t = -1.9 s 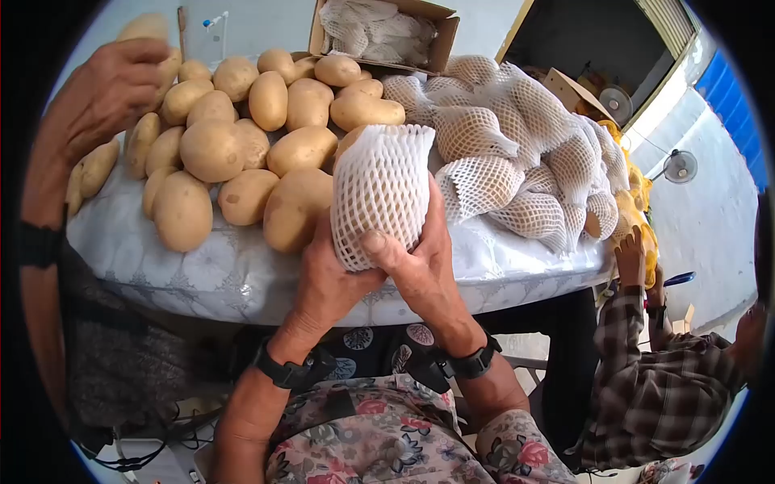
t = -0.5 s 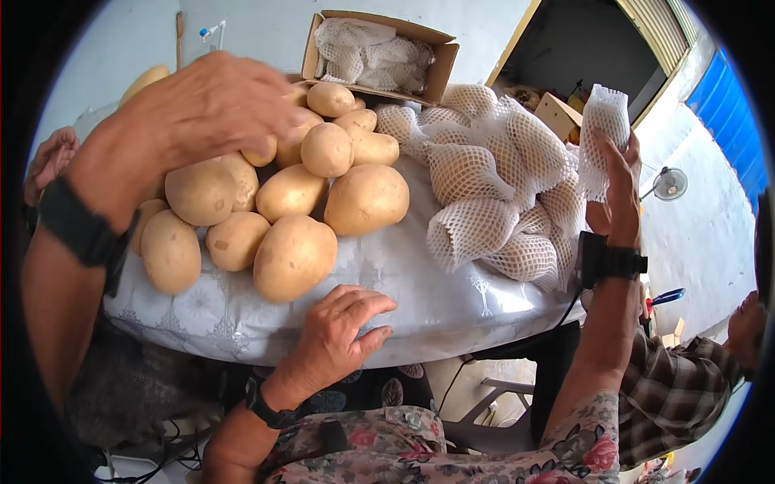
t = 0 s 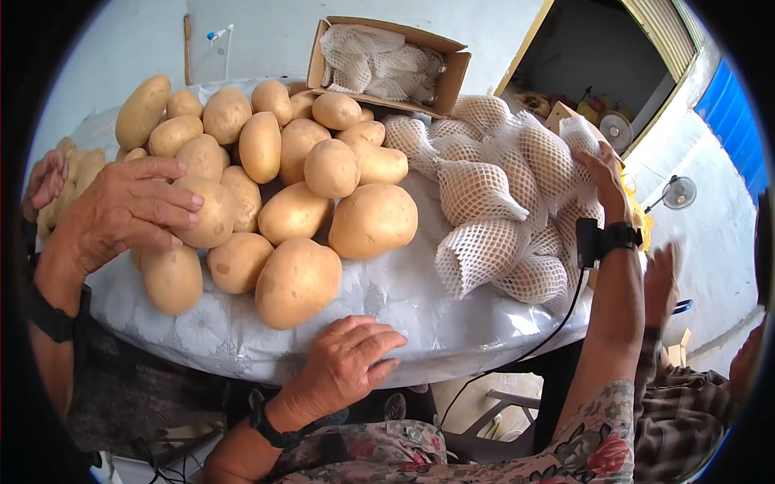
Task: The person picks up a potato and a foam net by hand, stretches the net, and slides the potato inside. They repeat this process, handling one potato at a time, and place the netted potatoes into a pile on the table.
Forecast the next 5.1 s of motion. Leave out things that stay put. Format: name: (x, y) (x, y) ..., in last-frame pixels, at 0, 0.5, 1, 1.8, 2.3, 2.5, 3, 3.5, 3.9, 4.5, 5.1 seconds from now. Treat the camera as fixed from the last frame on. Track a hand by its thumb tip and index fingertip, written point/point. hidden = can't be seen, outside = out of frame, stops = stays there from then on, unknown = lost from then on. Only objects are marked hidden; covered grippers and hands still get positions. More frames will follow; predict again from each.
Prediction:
potato wrapped in white foam net: (581, 143) (572, 144) (580, 160) stops
white foam net sleeve: hidden hidden hidden (383, 74) (383, 74) (375, 73) (422, 99) (363, 349) (349, 358) (343, 349) (353, 350)
left hand: (392, 364)/(400, 340) (395, 361)/(405, 341) (394, 363)/(403, 341) (370, 376)/(372, 347) (366, 370)/(366, 342) (366, 367)/(367, 341) (371, 366)/(367, 335) (360, 377)/(358, 345) (345, 389)/(359, 364) (327, 370)/(349, 352) (330, 377)/(346, 355)
right hand: (576, 151)/(593, 142) (573, 153)/(588, 144) (566, 133)/(569, 112) (382, 88)/(389, 80) (356, 90)/(366, 83) (382, 69)/(386, 78) (486, 82)/(468, 95) (386, 396)/(407, 322) (435, 348)/(429, 305) (375, 407)/(372, 348) (415, 404)/(405, 349)

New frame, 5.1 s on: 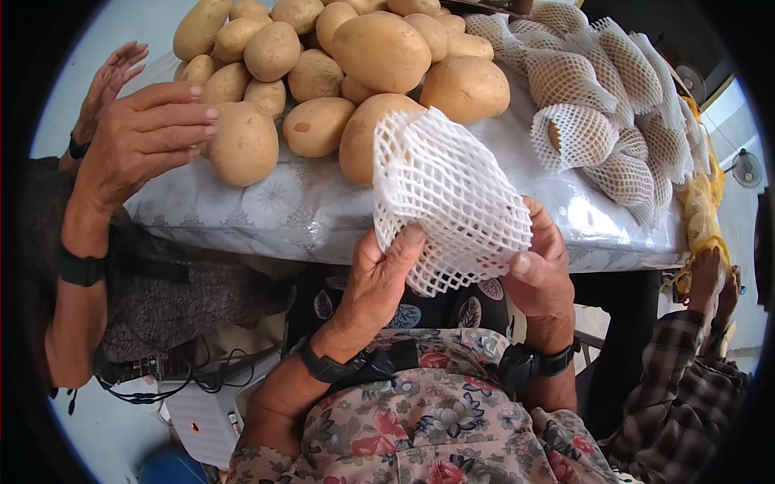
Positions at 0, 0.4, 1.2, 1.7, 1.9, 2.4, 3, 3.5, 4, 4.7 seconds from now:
white foam net sleeve: (446, 202) (448, 311) (463, 267) (448, 273) (447, 267) (470, 260) (381, 273) (401, 256) (429, 224) (509, 167)
large oval potato: (381, 52) (381, 52) (381, 52) (381, 52) (381, 52) (381, 52) (381, 52) (367, 43) (523, 6) (569, 229)
left hand: (418, 228)/(436, 210) (447, 277)/(435, 243) (420, 274)/(407, 187) (410, 233)/(414, 222) (430, 265)/(417, 225) (431, 288)/(429, 288) (285, 226)/(285, 207) (327, 209)/(329, 199) (354, 191)/(356, 179) (464, 224)/(478, 210)
right hand: (518, 259)/(504, 201) (557, 260)/(520, 255) (519, 258)/(508, 240) (510, 240)/(506, 230) (501, 240)/(498, 233) (515, 222)/(505, 217) (484, 139)/(502, 96) (369, 71)/(383, 8) (536, 4)/outside (591, 247)/(567, 186)

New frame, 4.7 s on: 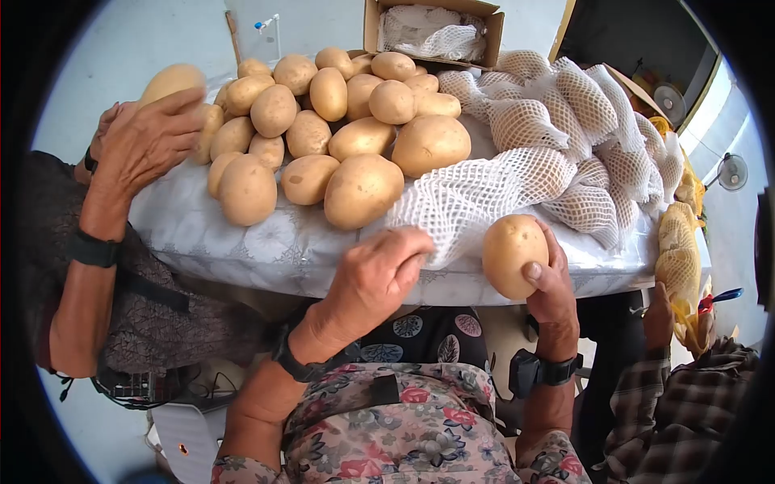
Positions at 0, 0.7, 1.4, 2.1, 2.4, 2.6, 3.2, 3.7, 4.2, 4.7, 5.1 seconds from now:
white foam net sleeve: (454, 208) (421, 219) (447, 217) (410, 194) (415, 188) (401, 197) (452, 147) (409, 155) (466, 195) (480, 215) (482, 219)
large oval potato: (516, 255) (484, 211) (461, 307) (499, 265) (465, 284) (471, 275) (493, 216) (445, 222) (429, 222) (445, 227) (448, 231)
left hand: (417, 254)/(425, 242) (395, 259)/(397, 250) (432, 243)/(423, 235) (441, 260)/(441, 255) (439, 251)/(431, 239) (433, 266)/(432, 258) (427, 242)/(421, 218) (407, 237)/(444, 215) (391, 265)/(417, 210) (441, 276)/(416, 198) (386, 231)/(406, 213)
right hand: (529, 265)/(515, 220) (498, 214)/(490, 178) (450, 332)/(499, 240) (482, 279)/(539, 211) (450, 310)/(512, 218) (455, 301)/(486, 221) (488, 226)/(525, 188) (477, 230)/(488, 196) (453, 261)/(455, 252) (425, 282)/(458, 208) (418, 272)/(450, 217)

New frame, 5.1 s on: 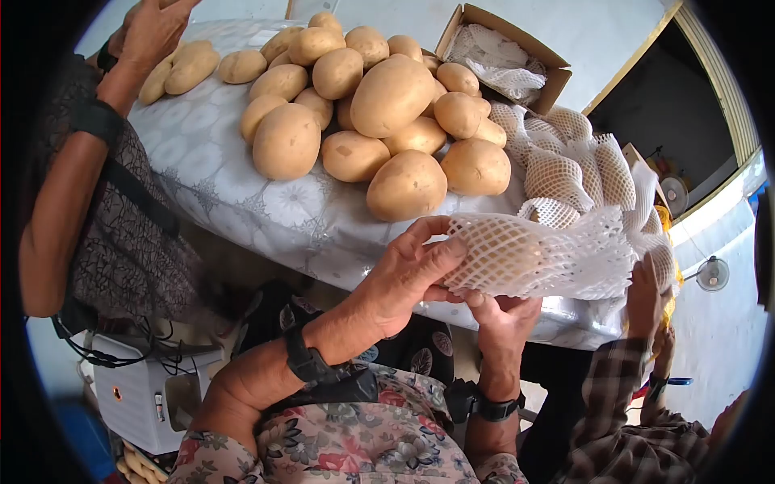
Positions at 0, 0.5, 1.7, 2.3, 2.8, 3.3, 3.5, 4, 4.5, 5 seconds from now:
white foam net sleeve: (535, 255) (529, 256) (526, 223) (521, 209) (509, 216) (510, 210) (462, 201) (441, 188) (443, 193) (495, 227)
large oval potato: (503, 257) (496, 258) (513, 231) (504, 221) (494, 231) (501, 226) (462, 215) (444, 202) (443, 203) (484, 237)
left hand: (460, 241)/(461, 227) (457, 246)/(456, 234) (481, 266)/(484, 196) (477, 253)/(473, 196) (475, 252)/(467, 212) (483, 266)/(471, 192) (475, 258)/(461, 203) (454, 236)/(453, 195) (469, 244)/(451, 193) (488, 284)/(467, 192)
right hand: (468, 286)/(498, 243) (466, 290)/(499, 241) (502, 275)/(510, 226) (488, 262)/(496, 212) (461, 267)/(486, 217) (474, 254)/(509, 214) (437, 265)/(497, 204) (463, 270)/(482, 254) (459, 268)/(467, 262) (556, 288)/(538, 188)

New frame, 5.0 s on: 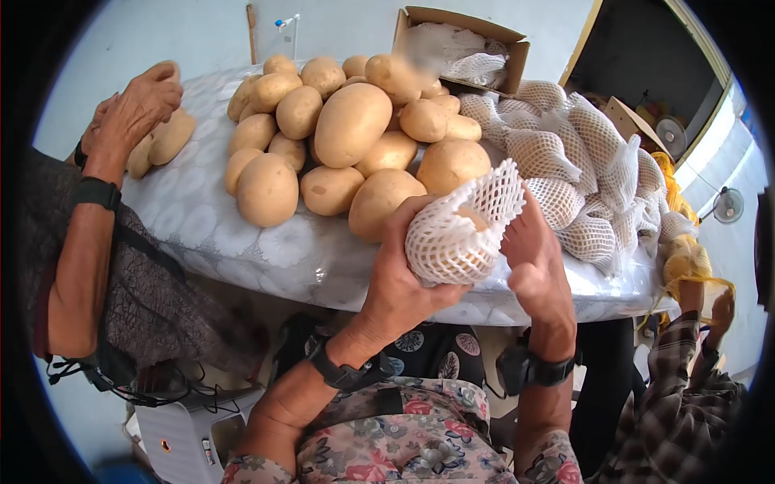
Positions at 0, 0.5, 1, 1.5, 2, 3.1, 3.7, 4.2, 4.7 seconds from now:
white foam net sleeve: (463, 227) (486, 228) (491, 227) (496, 223) (498, 235) (543, 214) (662, 197) (668, 158) (646, 176)
large oval potato: (454, 240) (478, 231) (484, 230) (492, 225) (498, 236) (547, 218) (660, 201) (667, 167) (645, 181)
left hand: (474, 283)/(430, 200) (475, 261)/(460, 193) (474, 262)/(465, 195) (452, 257)/(467, 201) (453, 242)/(459, 228) (449, 247)/(459, 227) (452, 256)/(459, 242) (450, 261)/(458, 247) (455, 263)/(463, 247)
right hand: (522, 279)/(505, 175) (496, 198)/(485, 187) (487, 217)/(492, 190) (521, 195)/(518, 185) (502, 273)/(502, 204) (558, 243)/(565, 191) (683, 203)/(659, 185) (669, 166)/(678, 152) (637, 169)/(657, 164)

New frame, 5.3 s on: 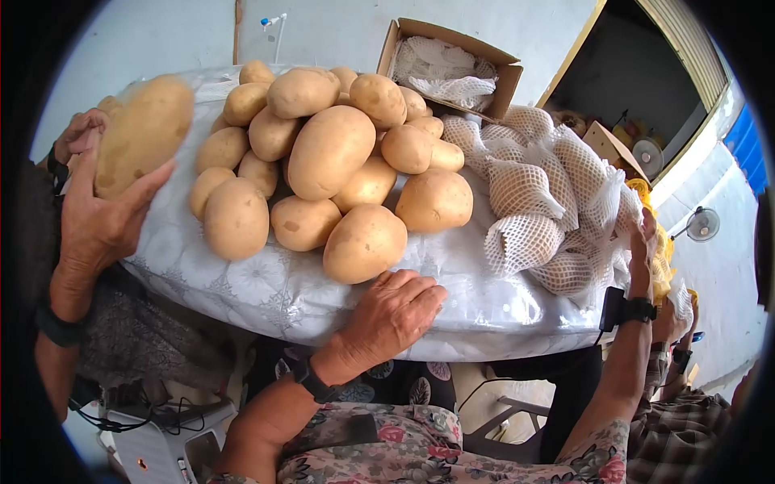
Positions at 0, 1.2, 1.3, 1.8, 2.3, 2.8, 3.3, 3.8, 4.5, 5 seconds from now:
white foam net sleeve: (457, 90) (453, 88) (460, 88) (515, 186) (439, 294) (425, 295) (435, 349) (426, 343) (382, 368) (379, 358)
left hand: (429, 308)/(441, 295) (436, 321)/(440, 303) (435, 319)/(439, 300) (449, 332)/(445, 287) (409, 316)/(420, 290) (410, 320)/(415, 302) (411, 340)/(412, 329) (392, 347)/(397, 333) (385, 339)/(379, 301) (382, 349)/(369, 320)
right hand: (633, 218)/(645, 210) (458, 98)/(457, 74) (465, 90)/(468, 81) (534, 192)/(553, 173) (491, 293)/(499, 266) (410, 382)/(430, 319) (511, 341)/(505, 294) (450, 350)/(457, 331) (415, 354)/(405, 325) (390, 358)/(406, 317)

